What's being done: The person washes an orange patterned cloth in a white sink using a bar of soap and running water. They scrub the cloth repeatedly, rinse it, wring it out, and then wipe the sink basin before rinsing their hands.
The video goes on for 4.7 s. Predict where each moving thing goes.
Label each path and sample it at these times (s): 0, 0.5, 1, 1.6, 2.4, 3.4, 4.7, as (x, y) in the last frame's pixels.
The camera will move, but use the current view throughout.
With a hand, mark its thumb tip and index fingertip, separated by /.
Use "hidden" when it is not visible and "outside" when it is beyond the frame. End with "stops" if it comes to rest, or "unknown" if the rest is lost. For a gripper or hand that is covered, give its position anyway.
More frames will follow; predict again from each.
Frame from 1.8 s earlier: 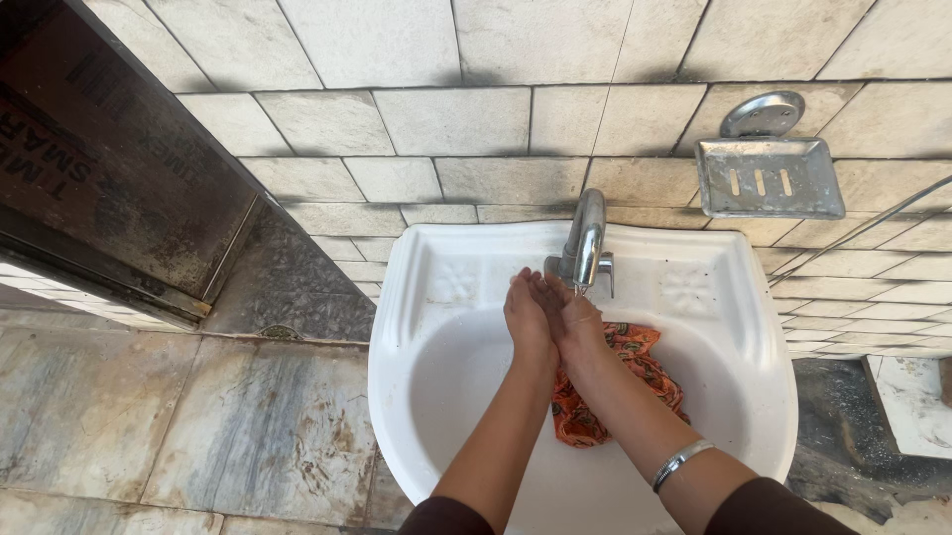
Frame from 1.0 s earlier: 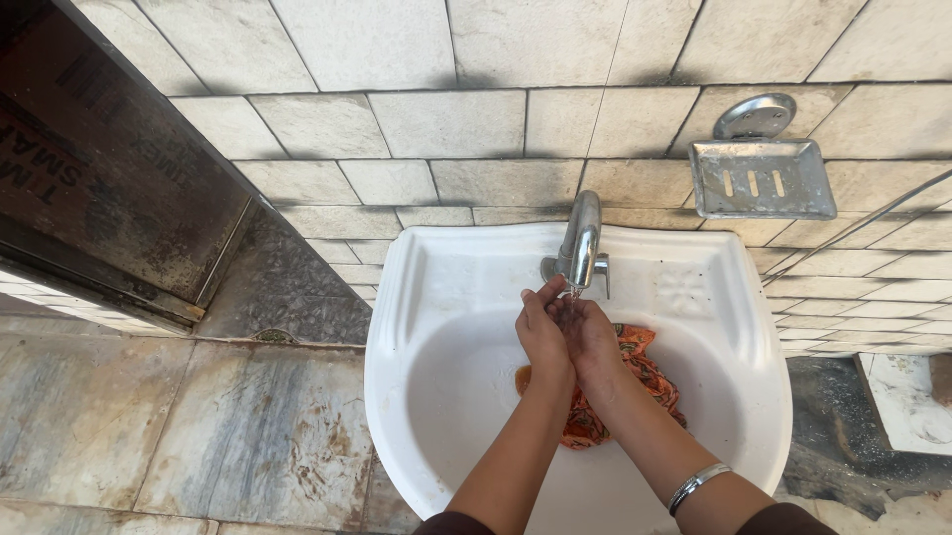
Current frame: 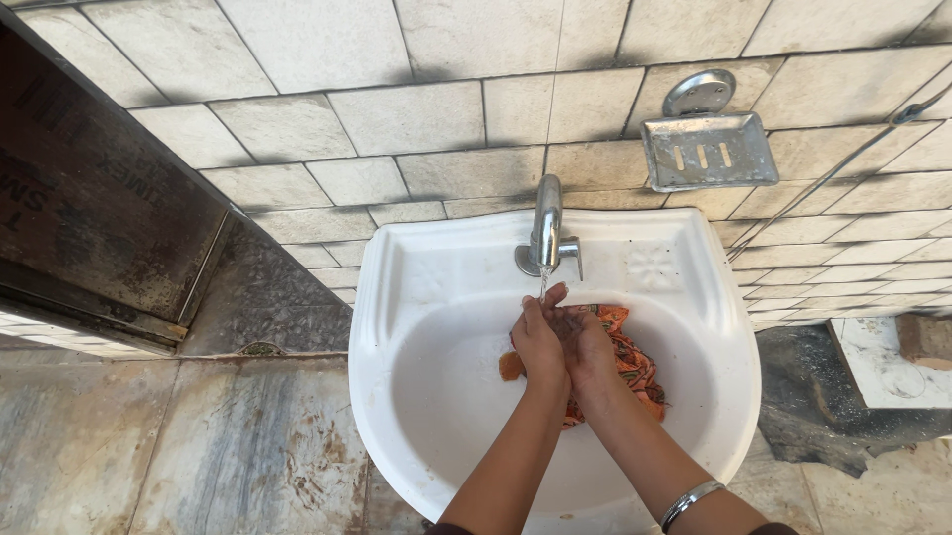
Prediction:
orange patterned cloth: (616, 361) (616, 361) (616, 361) (549, 366) (537, 333) (528, 367) (591, 300)
left hand: (527, 301)/(563, 293) (600, 237)/(623, 222) (511, 300)/(533, 291) (518, 331)/(515, 324) (520, 305)/(526, 314) (498, 292)/(503, 299) (419, 248)/(435, 260)
right hand: (574, 314)/(567, 314) (668, 249)/(646, 233) (560, 301)/(544, 298) (559, 365)/(555, 333) (547, 309)/(552, 287) (538, 307)/(533, 302) (725, 182)/(717, 189)

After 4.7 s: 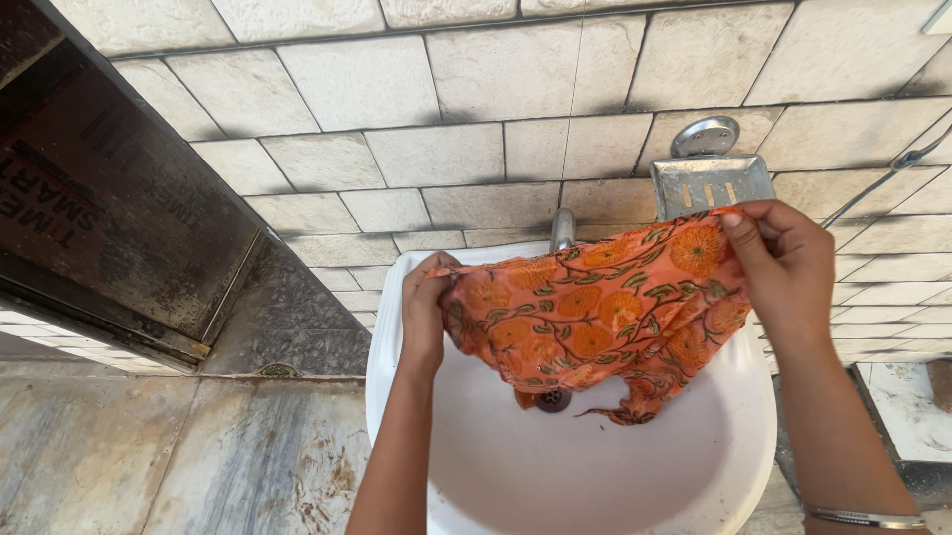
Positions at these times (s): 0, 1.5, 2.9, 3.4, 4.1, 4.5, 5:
orange patterned cloth: (595, 315) (485, 333) (565, 380) (618, 383) (632, 380) (557, 380) (544, 355)
left hand: (441, 269)/(455, 281) (482, 333)/(470, 314) (559, 384)/(548, 365) (613, 384)/(600, 356) (619, 376)/(609, 350) (546, 362)/(548, 353) (542, 344)/(536, 341)
right hand: (724, 218)/(718, 225) (560, 395)/(560, 382) (588, 368)/(592, 368) (877, 344)/(873, 337) (764, 347)/(766, 333) (559, 359)/(554, 340) (561, 337)/(548, 321)

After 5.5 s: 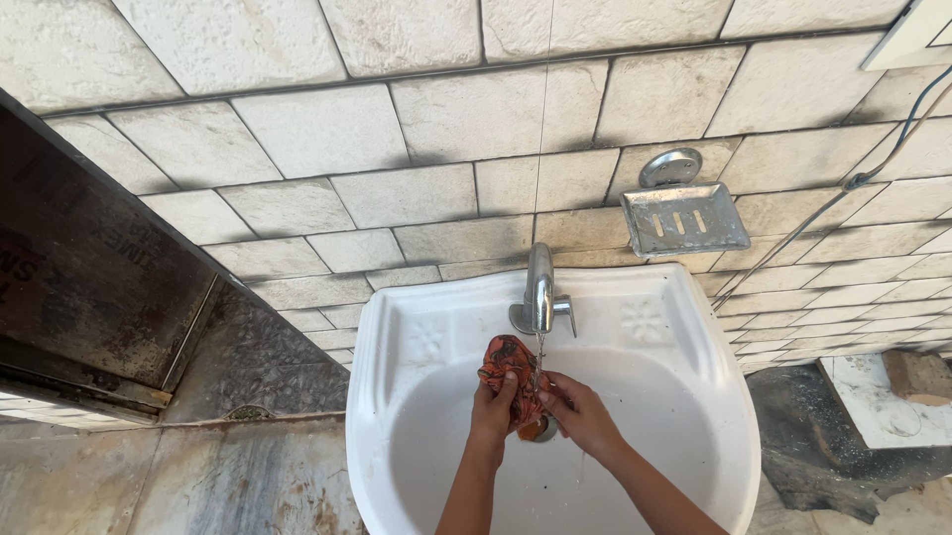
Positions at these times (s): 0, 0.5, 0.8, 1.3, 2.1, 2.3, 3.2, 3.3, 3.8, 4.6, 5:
orange patterned cloth: (513, 379) (527, 396) (517, 405) (504, 431) (498, 387) (484, 372) (498, 409) (509, 399) (533, 401) (528, 395) (532, 373)
small amber soap bar: (530, 429) (530, 429) (530, 429) (530, 429) (530, 429) (489, 424) hidden hidden hidden hidden hidden
left hand: (511, 371)/(515, 370) (499, 388)/(499, 402) (469, 385)/(472, 413) (492, 418)/(462, 406) (486, 350)/(487, 371) (467, 331)/(479, 350) (478, 357)/(486, 377) (489, 355)/(504, 374) (513, 388)/(533, 387) (481, 364)/(486, 365) (459, 345)/(486, 349)
right hand: (540, 395)/(535, 382) (569, 380)/(567, 378) (573, 379)/(569, 379) (550, 380)/(549, 370) (558, 396)/(553, 383) (523, 457)/(518, 433) (510, 421)/(507, 409) (522, 405)/(512, 389) (526, 377)/(526, 377) (581, 371)/(582, 389) (631, 337)/(626, 350)

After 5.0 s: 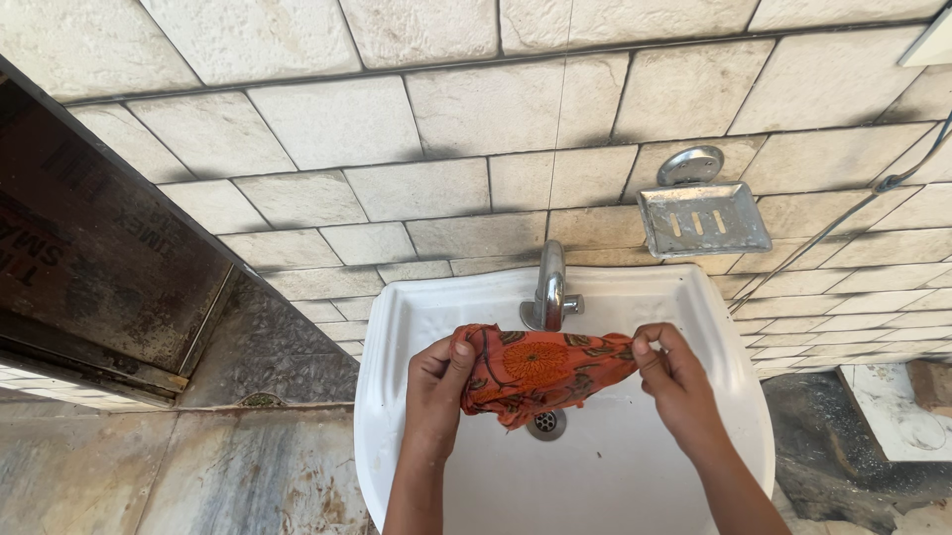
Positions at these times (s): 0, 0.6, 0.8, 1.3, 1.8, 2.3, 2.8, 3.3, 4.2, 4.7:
orange patterned cloth: (538, 372) (546, 386) (543, 385) (553, 416) (535, 402) (558, 394) (551, 388) (560, 366) (564, 344) (557, 349)
left hand: (466, 341)/(493, 346) (524, 379)/(525, 356) (500, 374)/(553, 363) (537, 394)/(571, 371) (532, 379)/(564, 356) (561, 360)/(589, 342) (558, 357)/(593, 339) (558, 342)/(598, 333) (543, 307)/(586, 269) (542, 327)/(585, 300)
right hand: (639, 338)/(634, 351) (622, 325)/(624, 336) (609, 344)/(606, 339) (558, 348)/(547, 332) (555, 346)/(540, 331) (586, 347)/(571, 325) (590, 380)/(568, 356) (585, 384)/(567, 356) (570, 310)/(549, 270) (582, 319)/(556, 284)

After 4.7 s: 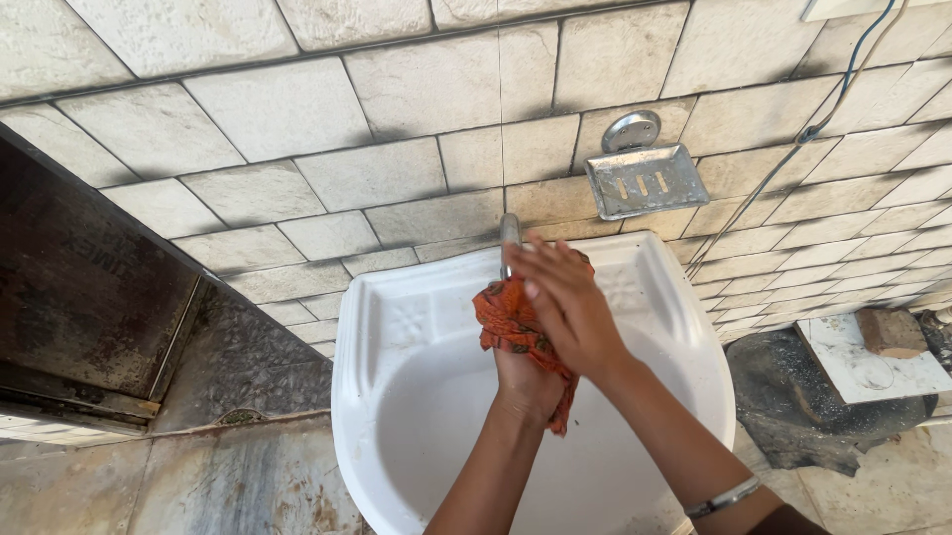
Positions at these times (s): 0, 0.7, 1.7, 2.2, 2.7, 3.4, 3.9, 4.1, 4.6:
orange patterned cloth: (518, 315) (545, 302) (518, 310) (530, 330) (489, 329) (484, 412) (537, 387) (542, 376) (546, 381)
left hand: (503, 298)/(543, 269) (510, 299)/(557, 280) (518, 277)/(536, 270) (502, 302)/(489, 307) (527, 346)/(523, 316) (491, 376)/(494, 343) (537, 364)/(561, 330) (542, 359)/(565, 326) (545, 343)/(567, 314)
right hand: (535, 281)/(510, 252) (545, 342)/(516, 302) (553, 357)/(561, 344) (639, 309)/(647, 314) (519, 358)/(495, 377) (502, 334)/(480, 297) (543, 347)/(520, 311) (528, 345)/(504, 324) (582, 290)/(553, 278)

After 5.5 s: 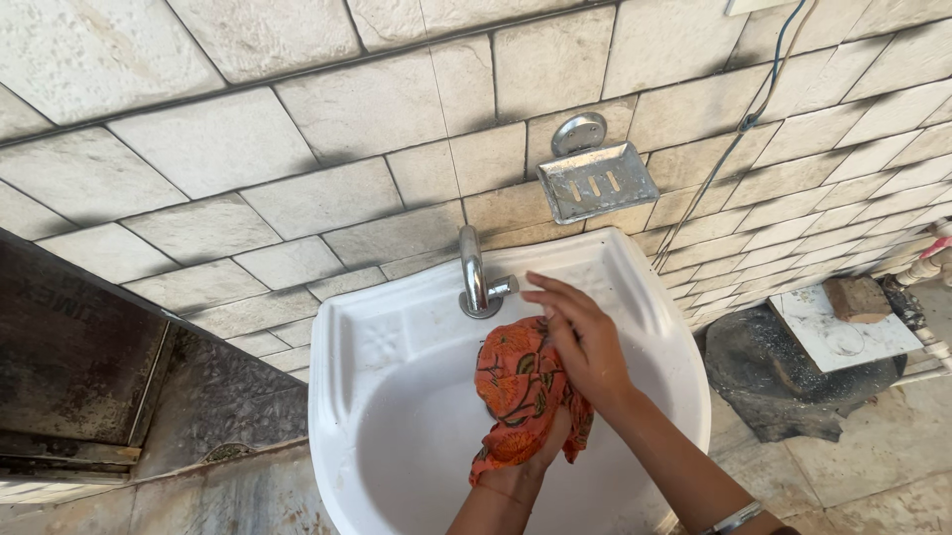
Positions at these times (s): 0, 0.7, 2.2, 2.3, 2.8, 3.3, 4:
orange patterned cloth: (525, 392) (536, 389) (512, 357) (514, 361) (524, 346) (510, 366) (522, 366)
left hand: (531, 348)/(549, 322) (538, 342)/(553, 321) (501, 349)/(532, 318) (502, 359)/(528, 323) (493, 372)/(521, 341) (481, 356)/(512, 333) (408, 360)/(433, 354)
right hand: (547, 312)/(521, 299) (593, 324)/(574, 308) (517, 331)/(499, 297) (515, 348)/(499, 311) (522, 402)/(492, 373) (600, 343)/(579, 352) (662, 297)/(657, 309)

